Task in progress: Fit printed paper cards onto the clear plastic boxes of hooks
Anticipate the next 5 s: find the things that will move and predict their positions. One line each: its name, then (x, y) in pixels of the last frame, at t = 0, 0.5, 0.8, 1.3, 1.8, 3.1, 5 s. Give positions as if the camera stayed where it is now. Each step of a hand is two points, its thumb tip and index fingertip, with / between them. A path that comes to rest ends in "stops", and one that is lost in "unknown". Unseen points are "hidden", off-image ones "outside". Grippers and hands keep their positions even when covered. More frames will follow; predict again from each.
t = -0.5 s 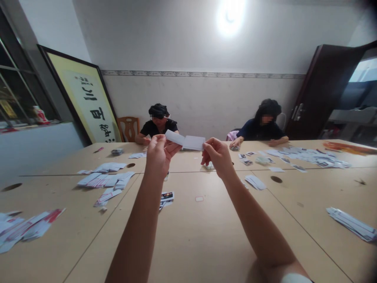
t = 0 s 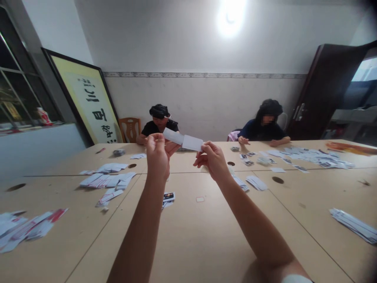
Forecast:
black printed card label: (173, 136) (167, 136) (176, 141) (182, 143) (193, 144) (204, 146) (203, 150)
white backing paper: (193, 143) (195, 147) (204, 156) (257, 177) hidden hidden hidden
left hand: (166, 131)/(159, 137) (161, 127)/(155, 134) (172, 134)/(166, 138) (178, 136)/(174, 140) (191, 138)/(188, 143) (207, 148)/(201, 145) (198, 144)/(196, 147)
right hand: (200, 145)/(203, 149) (204, 143)/(207, 148) (210, 152)/(211, 155) (250, 160)/(253, 161) (258, 165)/(259, 167) (203, 150)/(204, 146) (201, 149)/(203, 151)

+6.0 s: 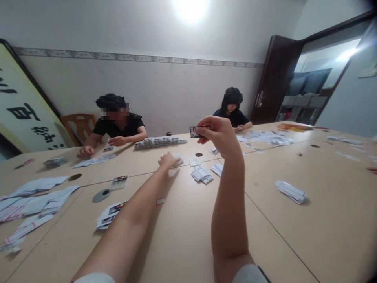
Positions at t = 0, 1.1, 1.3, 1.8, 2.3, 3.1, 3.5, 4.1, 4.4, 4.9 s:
black printed card label: (198, 132) (169, 127) (169, 128) (162, 131) (163, 134) (147, 131) (149, 132) (153, 136) stops
clear plastic box of hooks: (177, 160) (161, 161) (157, 165) (153, 164) (152, 160) (128, 154) (137, 153) (151, 152) stops
left hand: (177, 155)/(173, 153) (155, 169)/(167, 166) (152, 172)/(141, 192) (150, 170)/(154, 175) (147, 164)/(145, 180) (115, 148)/(126, 156) (88, 144)/(108, 147) (111, 153)/(135, 140) (141, 163)/(162, 156) (144, 161)/(159, 156)
right hand: (192, 129)/(196, 129) (170, 122)/(176, 126) (170, 124)/(175, 127) (165, 127)/(167, 131) (162, 128)/(169, 130) (140, 138)/(155, 132) (157, 137)/(158, 135) (162, 139)/(158, 136) stops

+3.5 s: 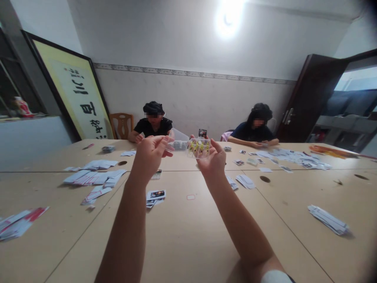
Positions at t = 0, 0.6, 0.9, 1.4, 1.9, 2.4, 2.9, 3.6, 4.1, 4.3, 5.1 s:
clear plastic box of hooks: (199, 148) (203, 149) (204, 149) (206, 149) (205, 149) (205, 149) (205, 150) (203, 151) (204, 151) stops
left hand: (170, 136)/(174, 141) (180, 145)/(196, 138) (197, 156)/(212, 154) (201, 155)/(211, 153) (206, 155)/(207, 155) (206, 154)/(208, 156) (206, 155)/(208, 157) (203, 155)/(213, 157) (203, 156)/(213, 157) (201, 157)/(211, 157) (202, 156)/(210, 156)
right hand: (210, 139)/(208, 137) (210, 141)/(207, 138) (211, 141)/(205, 138) (210, 141)/(206, 138) (208, 142)/(205, 141) stops

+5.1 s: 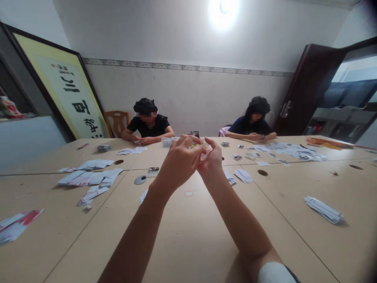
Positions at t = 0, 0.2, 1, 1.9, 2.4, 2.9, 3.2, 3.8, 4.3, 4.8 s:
clear plastic box of hooks: (202, 147) (202, 147) (203, 146) (203, 147) (199, 149) (198, 150) (195, 148) (195, 145) (197, 147) (196, 142)
left hand: (198, 153)/(205, 152) (197, 152)/(206, 152) (203, 152)/(203, 153) (201, 151)/(203, 154) (199, 149)/(201, 145) (198, 149)/(200, 145) (169, 137)/(167, 129) (207, 147)/(204, 139) (206, 155)/(203, 137) (196, 142)/(200, 134)

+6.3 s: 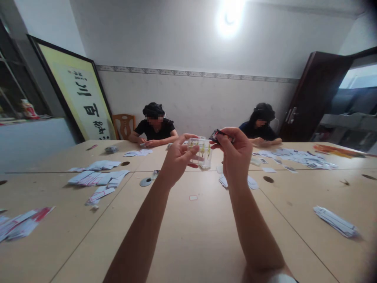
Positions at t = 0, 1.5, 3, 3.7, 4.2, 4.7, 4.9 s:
black printed card label: (217, 138) (234, 129) (247, 134) (238, 130) (239, 134) (243, 145) (243, 145)
clear plastic box of hooks: (200, 152) (208, 155) stops
left hand: (205, 147)/(198, 140) (203, 144)/(209, 140) (200, 139)/(194, 142) (184, 145)/(182, 149) (200, 144)/(200, 143) (200, 142)/(201, 144) (201, 141)/(200, 146)
right hand: (218, 133)/(222, 133) (216, 145)/(250, 114) (221, 143)/(269, 123) (218, 140)/(256, 121) (216, 141)/(261, 125) (215, 148)/(280, 141) (216, 147)/(277, 139)

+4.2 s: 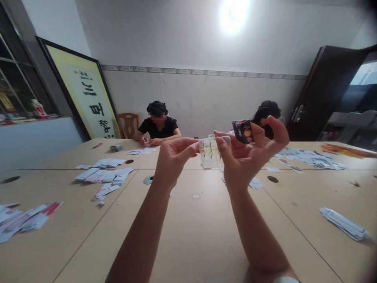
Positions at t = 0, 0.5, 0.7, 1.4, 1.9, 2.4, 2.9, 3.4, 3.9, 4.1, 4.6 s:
black printed card label: (243, 132) (248, 144) (248, 143) (248, 144) (248, 140) (233, 136) (216, 146) (218, 151) (222, 153) stops
clear plastic box of hooks: (211, 152) (213, 152) (213, 152) (213, 152) (213, 153) (203, 145) (205, 152) (209, 155) (212, 157) stops
left hand: (203, 143)/(203, 141) (204, 140)/(204, 143) (204, 139)/(203, 144) (203, 139)/(204, 144) (203, 140)/(204, 140) (204, 144)/(197, 136) (209, 147)/(204, 139) (207, 144)/(208, 144) (215, 147)/(210, 146) (214, 147)/(210, 146) (215, 143)/(212, 143)
right hand: (220, 139)/(267, 122) (219, 146)/(287, 139) (220, 146)/(284, 137) (224, 144)/(285, 134) (225, 143)/(280, 131) (238, 132)/(246, 125) (210, 144)/(212, 144) (210, 149)/(218, 142) (214, 151)/(223, 141) (214, 150)/(222, 137) (214, 150)/(222, 137)

